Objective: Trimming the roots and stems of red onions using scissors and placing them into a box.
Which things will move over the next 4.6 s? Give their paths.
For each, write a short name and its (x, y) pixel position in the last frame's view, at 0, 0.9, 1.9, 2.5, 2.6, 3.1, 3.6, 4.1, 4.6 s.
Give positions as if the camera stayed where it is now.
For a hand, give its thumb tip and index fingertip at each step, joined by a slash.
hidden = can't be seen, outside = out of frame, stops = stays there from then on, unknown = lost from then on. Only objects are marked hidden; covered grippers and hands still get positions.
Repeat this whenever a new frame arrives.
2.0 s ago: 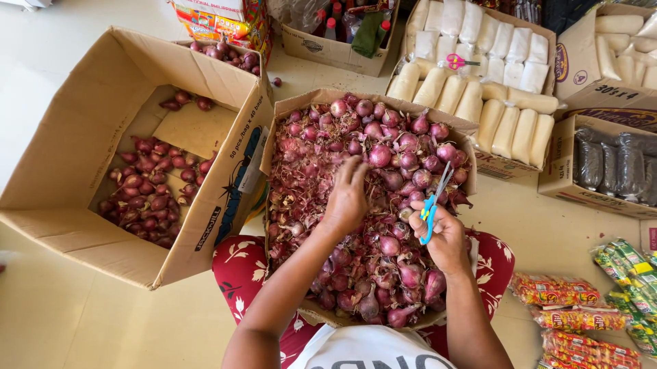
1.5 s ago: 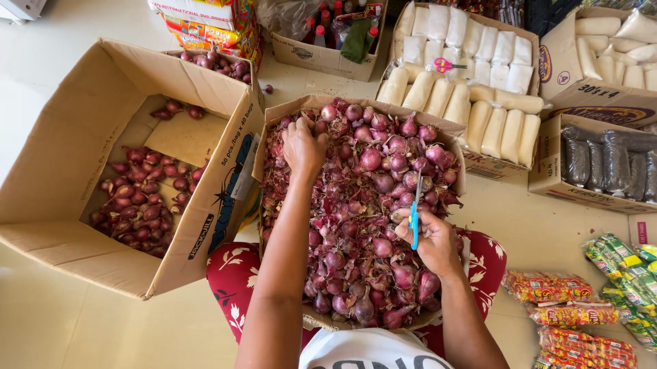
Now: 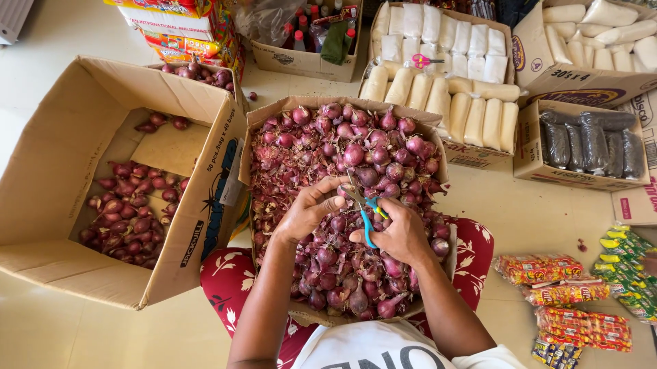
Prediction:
blue-handled scissors: (365, 208) (372, 205) (385, 196) (376, 198) (383, 196) (389, 199) (383, 200) (356, 199) (346, 203)
pinkish red onion: hidden hidden (305, 116) (225, 148) (140, 155) hidden hidden hidden hidden
round shiny red onion: hidden hidden hidden hidden hidden hidden (286, 142) (303, 165) (311, 186)
left hand: (339, 201)/(346, 182) (305, 194)/(303, 187) (308, 111)/(301, 112) (220, 140)/(232, 151) (151, 153)/(138, 158) (282, 157)/(283, 133) (295, 146)/(286, 131) (286, 160)/(296, 156) (298, 176)/(299, 185)
right hand: (355, 233)/(370, 213) (362, 222)/(368, 219) (378, 215)/(380, 207) (376, 214)/(380, 203) (378, 212)/(388, 201) (390, 216)/(394, 203) (385, 217)/(389, 205) (362, 219)/(368, 200) (353, 227)/(359, 199)

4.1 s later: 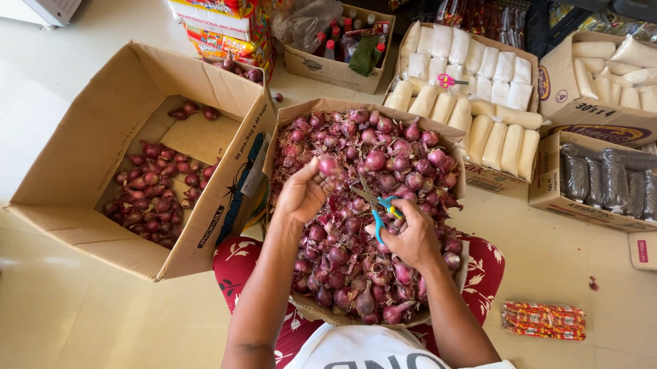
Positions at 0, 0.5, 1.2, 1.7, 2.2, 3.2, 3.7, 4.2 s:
blue-handled scissors: (376, 205) (367, 207) (373, 206) (367, 208) (378, 206) (395, 204) (400, 205) (394, 206)
round shiny red onion: (328, 166) (334, 187) (332, 187) (344, 187) (336, 181) hidden hidden hidden
left hand: (313, 159)/(323, 156) (323, 176)/(323, 185) (319, 180)/(318, 187) (328, 189)/(327, 196) (319, 184)/(319, 191) (185, 171)/(166, 163) (330, 149)/(333, 132) (357, 164)/(354, 149)
right hand: (380, 225)/(388, 207) (371, 232)/(380, 205) (374, 225)/(378, 219) (359, 223)/(374, 215) (366, 224)/(384, 215) (382, 221)/(391, 221) (398, 221)/(403, 213) (393, 224)/(396, 213)

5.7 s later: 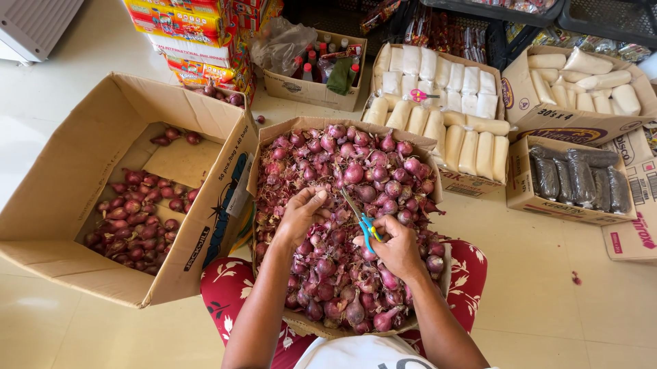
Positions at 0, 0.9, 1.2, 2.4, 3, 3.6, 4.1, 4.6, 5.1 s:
small dark red onion: (320, 195) (324, 200) (329, 203) (325, 197) (319, 198) (322, 207) (331, 213) (323, 203) (331, 212)
left hand: (324, 192)/(325, 192) (319, 200)/(322, 190) (320, 204)/(325, 193) (317, 203)/(319, 185) (311, 204)/(315, 183) (317, 212)/(321, 193) (322, 211)/(330, 196) (318, 206)/(321, 191) (328, 217)/(329, 199)
right hand: (366, 238)/(366, 227) (363, 242)/(367, 228) (363, 240)/(364, 229) (352, 243)/(364, 225) (348, 248)/(360, 227) (357, 243)/(357, 225) (352, 241)/(360, 224) (360, 241)/(364, 235) (361, 241)/(363, 236)

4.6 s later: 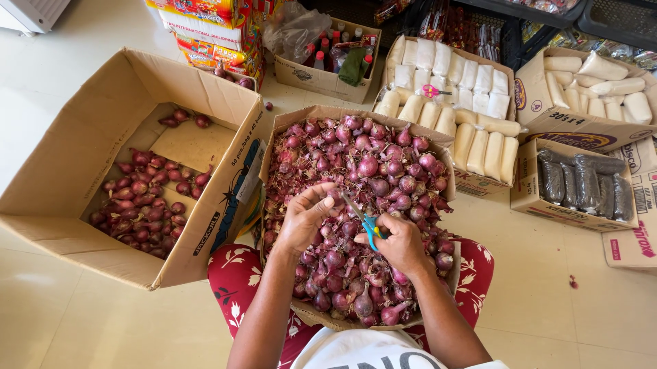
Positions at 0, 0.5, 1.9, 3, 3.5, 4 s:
blue-handled scissors: (365, 221) (365, 219) (384, 218) (457, 103) (558, 113) (480, 116)
left hand: (330, 199)/(333, 184) (339, 211)/(341, 192) (297, 190)/(288, 171) (322, 187)/(328, 177) (328, 194)/(333, 183) (319, 177)/(327, 160)
right hand: (369, 236)/(373, 231) (370, 237)/(372, 231) (382, 228)/(382, 223) (461, 113)/(461, 119) (543, 115)/(553, 128) (467, 115)/(470, 122)

